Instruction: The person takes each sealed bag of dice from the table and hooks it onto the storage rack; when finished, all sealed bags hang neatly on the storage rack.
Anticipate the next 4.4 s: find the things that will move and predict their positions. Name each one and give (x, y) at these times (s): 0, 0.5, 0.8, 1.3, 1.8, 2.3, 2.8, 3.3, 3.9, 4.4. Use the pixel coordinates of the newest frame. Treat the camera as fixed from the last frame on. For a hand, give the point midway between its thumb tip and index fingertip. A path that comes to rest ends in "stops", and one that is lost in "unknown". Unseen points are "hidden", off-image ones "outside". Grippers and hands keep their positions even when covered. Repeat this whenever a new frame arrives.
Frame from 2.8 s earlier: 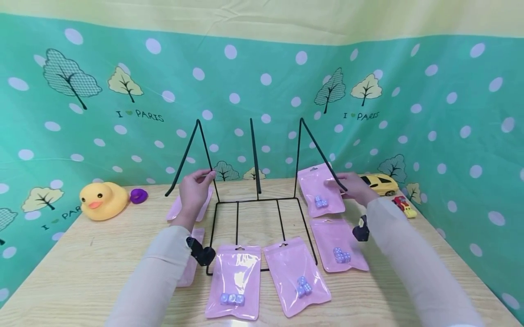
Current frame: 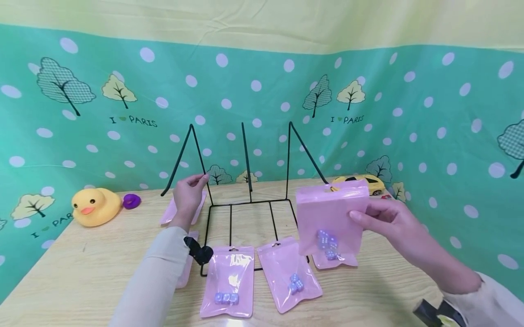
pink sealed bag of dice: (331, 218) (323, 210) (318, 203) (311, 189) (303, 175) (298, 164) (294, 157) (293, 154) stops
right hand: (347, 217) (337, 208) (331, 196) (325, 180) (315, 163) (310, 153) (305, 146) (304, 145) (301, 148) (316, 175)

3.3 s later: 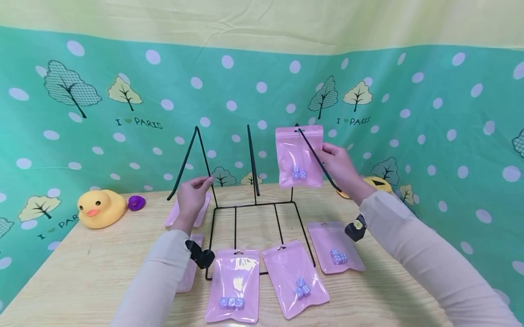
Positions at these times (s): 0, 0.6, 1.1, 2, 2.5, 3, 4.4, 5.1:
pink sealed bag of dice: (335, 247) (335, 247) (335, 247) (335, 247) (335, 245) (336, 246) (338, 240) (337, 229)
right hand: (311, 147) (307, 150) (323, 178) (334, 227) (334, 232) (338, 234) (344, 217) (350, 214)

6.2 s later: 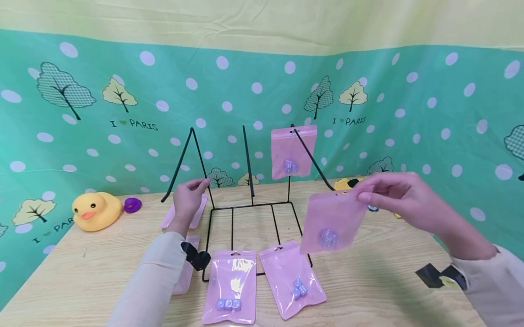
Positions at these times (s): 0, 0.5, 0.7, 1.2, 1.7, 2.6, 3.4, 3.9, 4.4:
pink sealed bag of dice: (332, 223) (329, 219) (327, 217) (321, 209) (313, 193) (297, 167) (295, 156) stops
right hand: (358, 199) (352, 194) (350, 193) (338, 187) (330, 171) (314, 149) (310, 138) (308, 137) (314, 139)

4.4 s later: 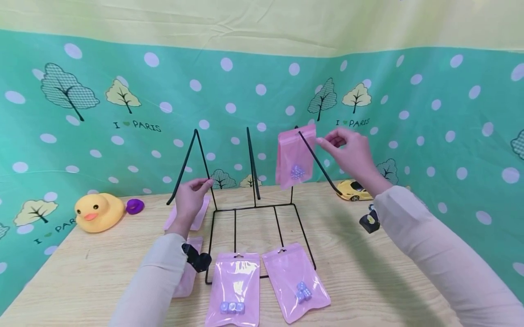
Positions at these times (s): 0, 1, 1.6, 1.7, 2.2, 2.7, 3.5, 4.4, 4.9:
pink sealed bag of dice: (295, 282) (295, 282) (295, 282) (295, 282) (296, 280) (296, 282) (292, 249) (266, 238) (256, 228)
right hand: (318, 141) (299, 228) (290, 250) (289, 252) (288, 259) (294, 256) (304, 237) (284, 221) (274, 205)

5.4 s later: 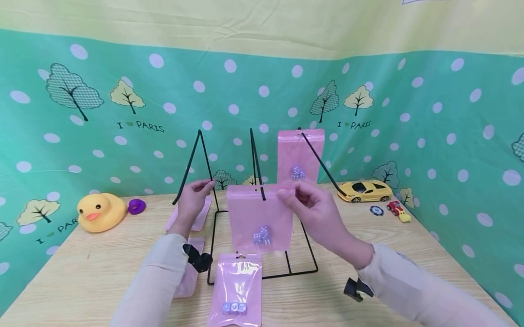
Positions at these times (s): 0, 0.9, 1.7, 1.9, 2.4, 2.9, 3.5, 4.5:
pink sealed bag of dice: (260, 218) (256, 177) (253, 162) (253, 160) stops
right hand: (277, 198) (269, 163) (266, 147) (266, 145) (265, 142) (264, 140) (268, 157) (266, 233)

